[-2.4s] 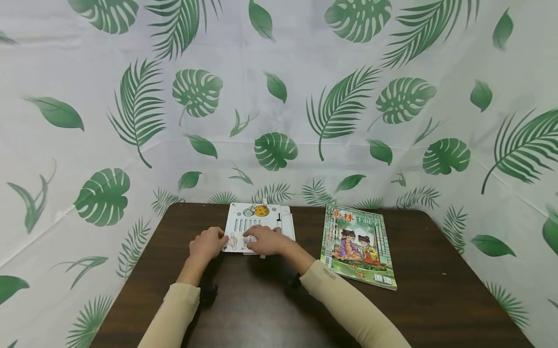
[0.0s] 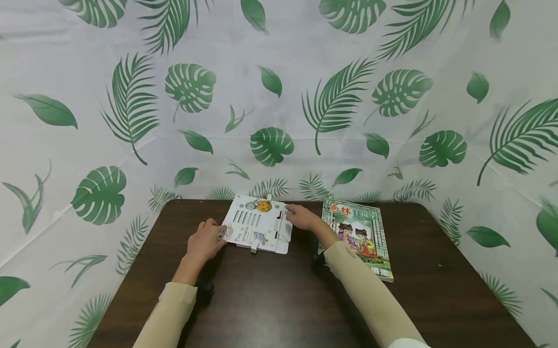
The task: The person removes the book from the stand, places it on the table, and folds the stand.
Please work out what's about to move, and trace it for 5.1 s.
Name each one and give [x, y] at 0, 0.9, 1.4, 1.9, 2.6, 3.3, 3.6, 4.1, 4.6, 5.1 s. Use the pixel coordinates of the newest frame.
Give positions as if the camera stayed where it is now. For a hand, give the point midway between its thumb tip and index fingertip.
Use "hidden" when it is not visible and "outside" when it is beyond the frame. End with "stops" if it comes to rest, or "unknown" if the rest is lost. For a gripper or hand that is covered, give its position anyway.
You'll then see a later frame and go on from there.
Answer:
left hand: [229, 235] [224, 227] [227, 222] [229, 215] [230, 212] [234, 204] [236, 205] [244, 212] [250, 241] [252, 250]
right hand: [288, 210] [291, 218] [294, 224] [293, 230] [291, 240] [285, 241] [282, 245] [293, 235] [289, 247] [290, 249]

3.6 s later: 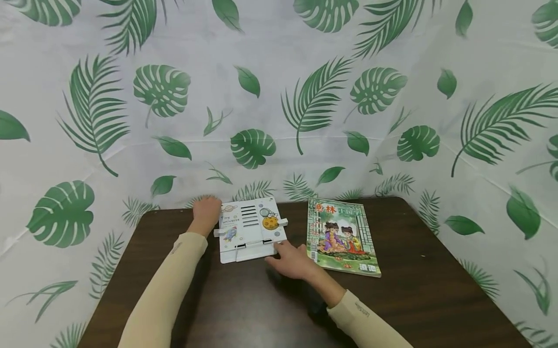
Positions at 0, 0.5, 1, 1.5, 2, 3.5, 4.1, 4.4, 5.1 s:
left hand: [219, 212] [229, 218] [236, 248] [240, 258] [239, 259] [216, 226] [221, 236] stops
right hand: [271, 250] [281, 239] [277, 251] [278, 253] [278, 253] [287, 221] stops

